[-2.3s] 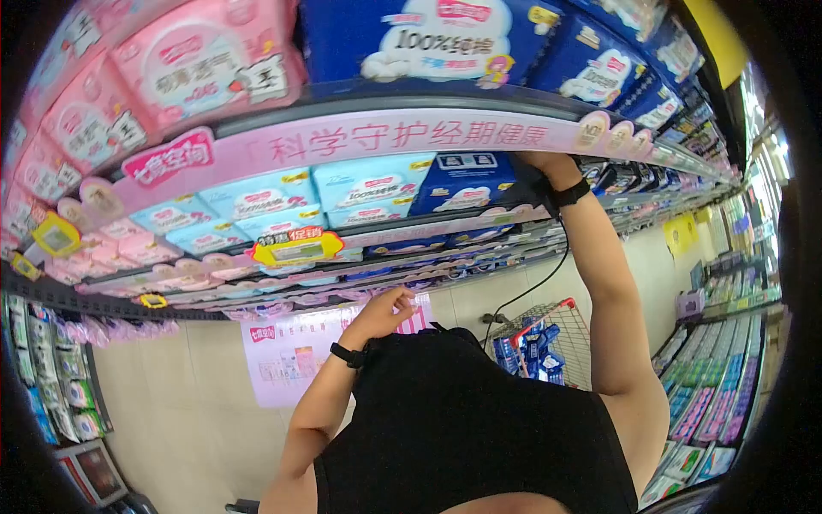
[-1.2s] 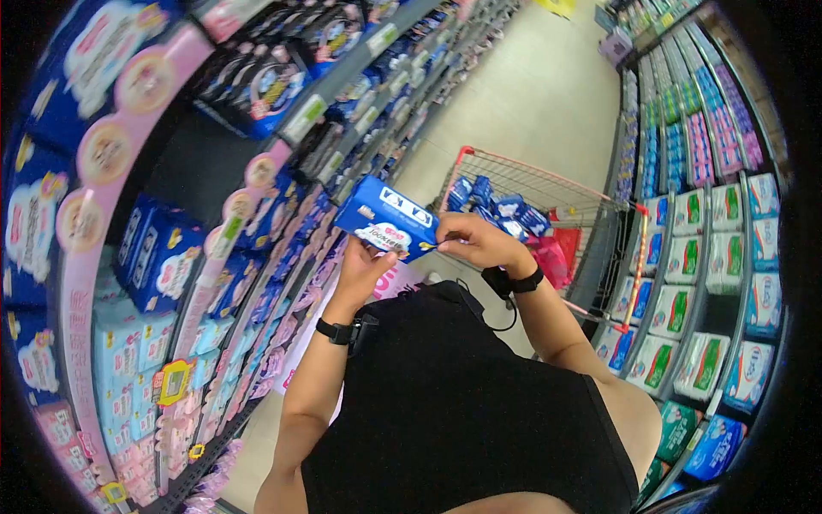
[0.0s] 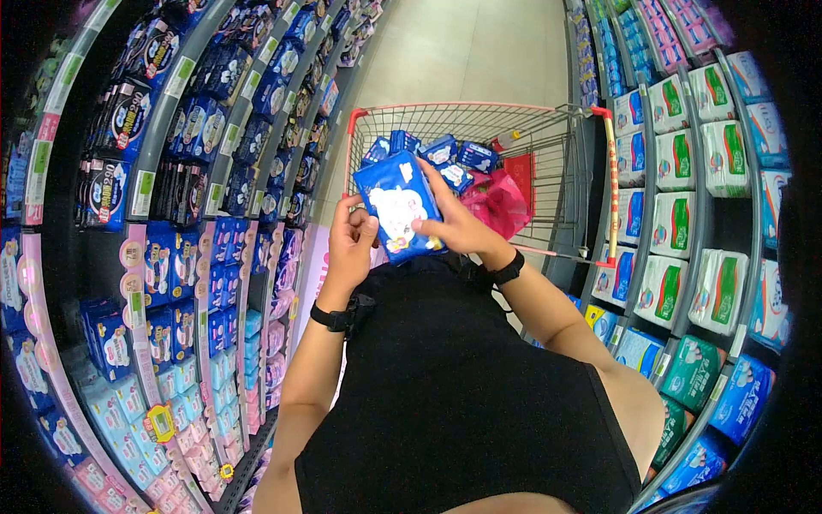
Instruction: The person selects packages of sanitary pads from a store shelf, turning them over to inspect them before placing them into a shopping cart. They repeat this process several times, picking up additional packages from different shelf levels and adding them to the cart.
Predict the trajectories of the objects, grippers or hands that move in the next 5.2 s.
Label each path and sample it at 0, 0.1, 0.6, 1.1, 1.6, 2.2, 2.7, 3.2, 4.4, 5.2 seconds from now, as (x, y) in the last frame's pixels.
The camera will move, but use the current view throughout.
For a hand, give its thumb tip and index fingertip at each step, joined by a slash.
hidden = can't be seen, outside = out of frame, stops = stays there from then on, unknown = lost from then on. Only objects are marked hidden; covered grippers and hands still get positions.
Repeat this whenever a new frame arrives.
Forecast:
dark blue sanitary pad pack: (399, 207) (411, 205) (383, 231) (376, 215) (383, 217) (384, 223) (440, 210) (486, 179) hidden hidden
left hand: (380, 219)/(365, 196) (385, 226)/(368, 198) (386, 253)/(339, 198) (365, 247)/(331, 199) (364, 226)/(338, 192) (354, 234)/(338, 193) (396, 231)/(375, 194) (397, 231)/(390, 212) (273, 305)/(268, 271) (199, 363)/(197, 372)
right hand: (411, 228)/(421, 159) (429, 212)/(421, 169) (406, 206)/(388, 194) (410, 187)/(391, 170) (404, 197)/(396, 181) (412, 188)/(398, 213) (454, 198)/(446, 190) (494, 189)/(500, 185) (358, 186)/(363, 180) (91, 303)/(81, 299)

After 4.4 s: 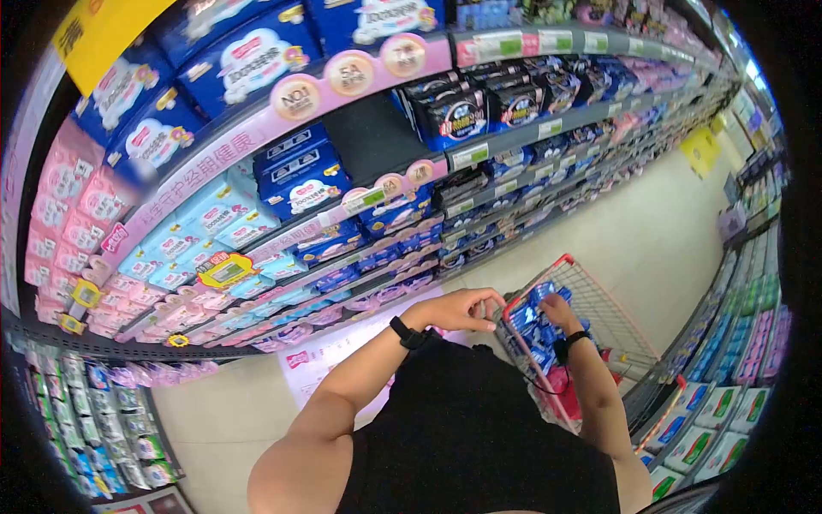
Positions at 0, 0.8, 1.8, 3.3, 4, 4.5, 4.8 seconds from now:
dark blue sanitary pad pack: hidden hidden (468, 146) (490, 319) (529, 348) (542, 338) (541, 332)
red-trimmed wire shopping cart: (584, 344) (584, 344) (584, 344) (584, 344) (584, 344) (584, 344) (601, 377)
left hand: (492, 330)/(504, 308) (364, 294)/(340, 293) (363, 296)/(361, 292) (557, 402)/(563, 367) (611, 424)/(613, 406) (593, 376)/(596, 367) (589, 358)/(592, 337)
right hand: (539, 304)/(542, 304) (347, 144)/(337, 126) (389, 122)/(384, 122) (565, 407)/(557, 385) (584, 441)/(607, 425) (606, 388)/(609, 379) (565, 393)/(571, 395)

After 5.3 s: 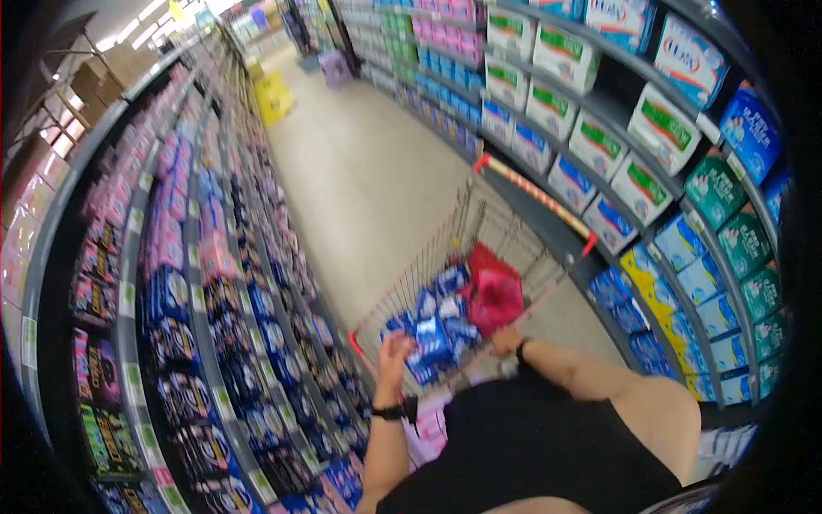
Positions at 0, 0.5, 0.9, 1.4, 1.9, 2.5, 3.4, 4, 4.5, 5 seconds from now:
dark blue sanitary pad pack: (433, 342) (462, 322) (462, 322) (462, 322) (462, 322) (462, 322) (462, 322) (462, 322) hidden hidden
red-trimmed wire shopping cart: (465, 285) (479, 282) (490, 287) (490, 321) (519, 367) (531, 386) (510, 372) (514, 396) (500, 420) (513, 436)
left hand: (407, 341)/(403, 334) (485, 365)/(482, 362) (553, 415)/(544, 413) (569, 482)/(557, 481) outside outside unknown
right hand: (489, 355)/(495, 341) (506, 354)/(496, 341) (518, 353)/(507, 339) (516, 364)/(517, 348) (536, 406)/(543, 390) (550, 430)/(555, 414) (546, 413)/(550, 398) (534, 443)/(524, 431) (528, 452)/(523, 440) (526, 467)/(519, 463)

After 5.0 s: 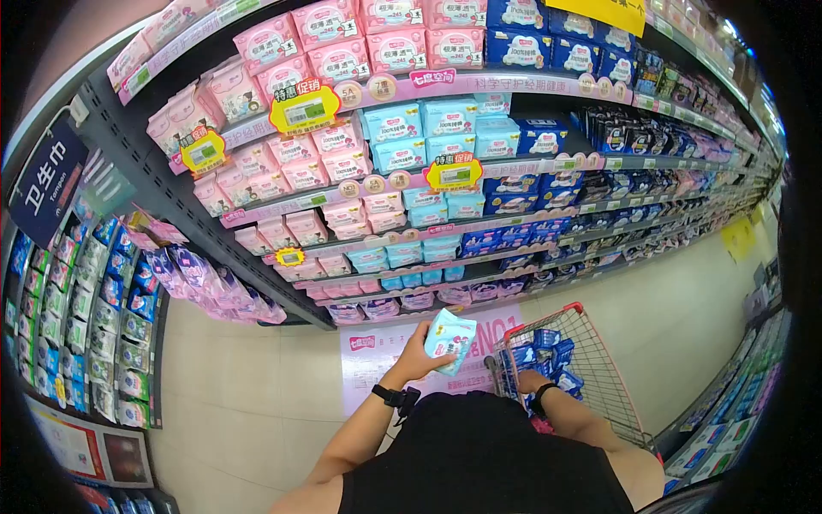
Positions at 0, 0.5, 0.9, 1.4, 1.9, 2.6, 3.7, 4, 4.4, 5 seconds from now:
light blue sanitary pad pack: (450, 342) (443, 354) (456, 377) (460, 355) (458, 345) (457, 352) (444, 356) (463, 373) (555, 391) (539, 366)
left hand: (455, 357)/(441, 328) (447, 368)/(432, 339) (454, 362)/(464, 364) (448, 348)/(458, 350) (450, 365)/(437, 329) (446, 366)/(441, 338) (424, 369)/(424, 342) (460, 371)/(457, 354) (518, 383)/(518, 371) (552, 398)/(552, 390)
right hand: (518, 389)/(520, 384) (511, 380)/(521, 376) (473, 385)/(455, 345) (469, 369)/(471, 331) (465, 337)/(461, 328) (457, 355)/(473, 324) (458, 378)/(464, 337) (479, 393)/(481, 356) (567, 396)/(561, 387) (548, 375)/(544, 380)

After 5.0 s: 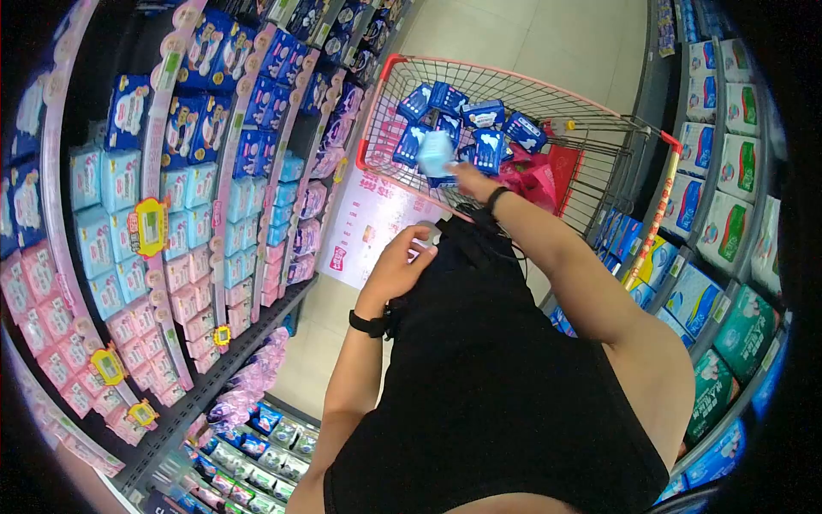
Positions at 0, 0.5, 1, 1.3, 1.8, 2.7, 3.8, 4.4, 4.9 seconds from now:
light blue sanitary pad pack: (435, 154) (373, 115) stops
light blue sanitary pad pack: (85, 177) (85, 177) (85, 177) (85, 177) (85, 177) (108, 154) (286, 193) (308, 195) (297, 188)
red-trimmed wire shopping cart: (507, 148) (506, 144) (496, 132) (489, 107) stops
left hand: (433, 252)/(429, 234) (432, 269)/(422, 247) (420, 270)/(406, 249) (404, 266)/(388, 245) (335, 263)/(324, 239) (251, 258)/(249, 239) (271, 230)/(241, 180) (296, 223)/(251, 190) (277, 223)/(243, 168)
right hand: (444, 167)/(453, 165) (448, 212)/(419, 184) (437, 192)/(423, 175) (425, 181)/(414, 165) (140, 202)/(124, 197) (98, 161)/(76, 155) (277, 174)/(279, 169) (287, 207)/(290, 156) (286, 245)/(274, 137)

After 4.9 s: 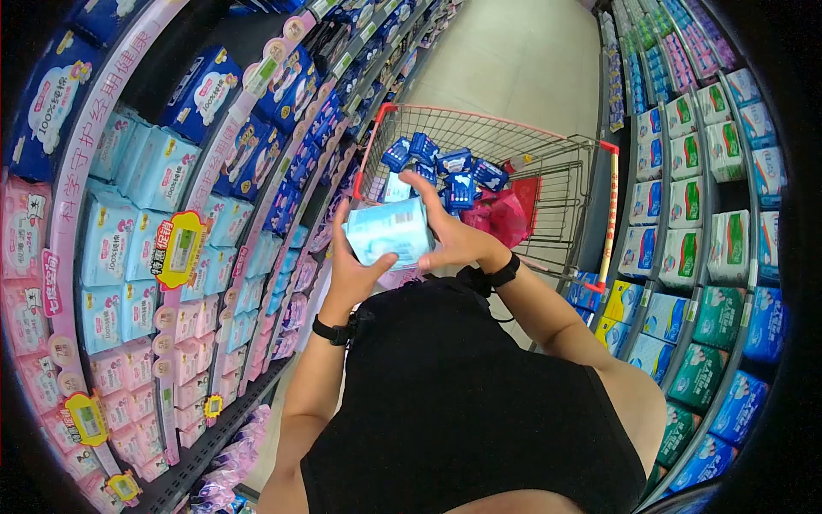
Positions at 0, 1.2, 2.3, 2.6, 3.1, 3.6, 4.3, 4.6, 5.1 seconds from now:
light blue sanitary pad pack: (389, 233) (402, 231) (472, 239) (527, 214) (395, 146) stops
left hand: (398, 255)/(347, 201) (410, 252)/(383, 209) (469, 271)/(481, 225) (488, 276)/(491, 249) (470, 277)/(467, 254) (409, 290)/(402, 271) (337, 312)/(329, 291) (311, 327)/(303, 308) (312, 325)/(308, 310)
right hand: (417, 274)/(411, 174) (418, 257)/(415, 202) (505, 227)/(478, 211) (544, 206)/(541, 209) (428, 238)/(427, 241) (437, 238)/(436, 242) (121, 164)/(106, 133) (104, 140)/(95, 124) (137, 108)/(123, 99)

